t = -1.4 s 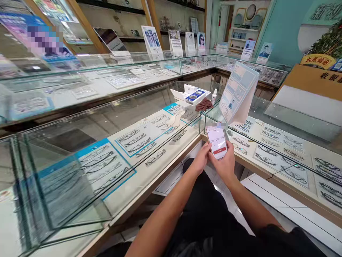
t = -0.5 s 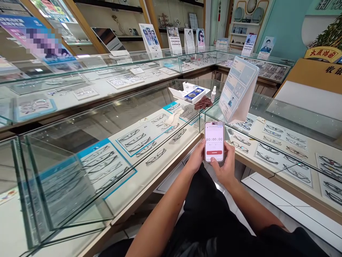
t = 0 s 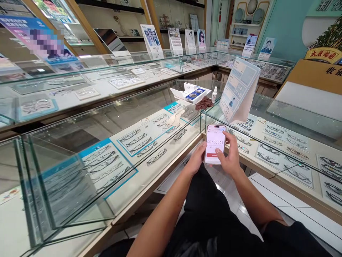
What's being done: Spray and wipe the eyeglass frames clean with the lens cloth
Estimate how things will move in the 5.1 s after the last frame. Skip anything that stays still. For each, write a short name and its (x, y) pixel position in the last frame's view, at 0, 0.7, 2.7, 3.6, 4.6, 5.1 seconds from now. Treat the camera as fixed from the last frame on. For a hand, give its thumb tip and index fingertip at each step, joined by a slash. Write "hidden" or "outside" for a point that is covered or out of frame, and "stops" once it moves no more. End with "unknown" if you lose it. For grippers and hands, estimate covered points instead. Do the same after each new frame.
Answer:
smartphone: (215, 144) (227, 136) (254, 115) (253, 111) (255, 114) (255, 114)
left hand: (208, 140)/(217, 141) (221, 137)/(230, 138) (176, 167)/(184, 169) (173, 170)/(181, 172) (158, 183)/(159, 182) (151, 183)/(154, 188)
right hand: (216, 147)/(222, 131) (219, 146)/(233, 132) (250, 117)/(257, 117) (248, 116)/(255, 113) (260, 106)/(266, 106) (213, 123)/(214, 124)

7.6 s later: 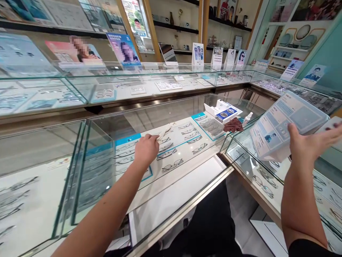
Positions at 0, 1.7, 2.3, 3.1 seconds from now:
left hand: (156, 140)/(158, 136) (167, 137)/(162, 128) (291, 171)/(282, 143) (290, 166)/(275, 141)

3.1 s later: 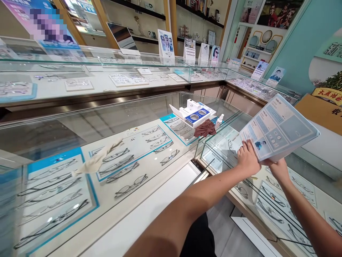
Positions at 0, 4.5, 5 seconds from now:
left hand: (260, 163)/(247, 140) (135, 157)/(127, 147) (136, 157)/(129, 146)

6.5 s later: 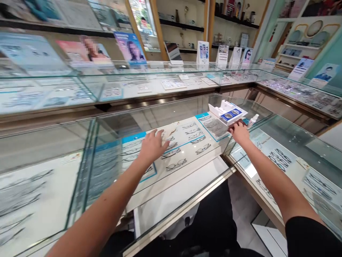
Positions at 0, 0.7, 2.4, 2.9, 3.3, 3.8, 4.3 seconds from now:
beige cloth: (165, 137) (129, 145) (29, 195) stops
brown lens cloth: (235, 126) (228, 130) (195, 136) stops
white and blue cardboard box: (228, 113) (228, 113) (224, 103) (260, 88) (302, 131) (305, 150) (305, 151)
left hand: (167, 139)/(161, 130) (135, 145)/(136, 141) unknown
right hand: (231, 128)/(232, 125) (232, 132)/(230, 130) (218, 108)/(219, 105) (259, 92)/(263, 89) (298, 137)/(299, 136) (294, 154)/(295, 158) (288, 153)/(290, 150)

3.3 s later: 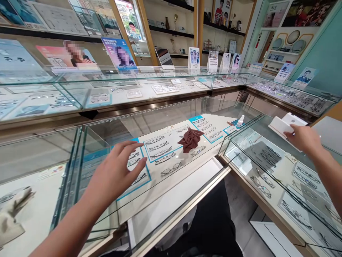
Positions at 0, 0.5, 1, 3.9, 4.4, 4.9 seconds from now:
brown lens cloth: (190, 139) (190, 139) (190, 139) hidden (194, 103) (153, 114)
white and blue cardboard box: (289, 128) (293, 146) (292, 147) hidden hidden hidden
small white spray bottle: (240, 122) (240, 122) (240, 122) hidden hidden outside
left hand: (144, 155)/(141, 147) (171, 205)/(173, 173) (159, 209)/(162, 182) unknown
right hand: (286, 134)/(286, 134) (284, 151)/(284, 155) (278, 150)/(280, 147) unknown

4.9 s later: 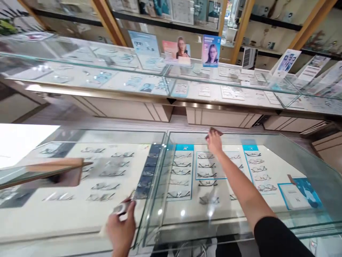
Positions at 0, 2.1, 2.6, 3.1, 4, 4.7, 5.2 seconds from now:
brown lens cloth: (214, 133) (173, 155) (303, 179) (260, 160) (311, 197) (248, 175) (270, 180)
small white spray bottle: (121, 209) (126, 210) (130, 206) (133, 202) hidden (127, 183) (129, 181)
left hand: (131, 201)/(130, 205) (138, 202)/(137, 200) unknown
right hand: (208, 139)/(208, 132) (164, 167)/(164, 157) (293, 173)/(294, 170) (242, 160)/(246, 155) (302, 185)/(294, 184) (239, 189)/(237, 181) (259, 189)/(261, 178)

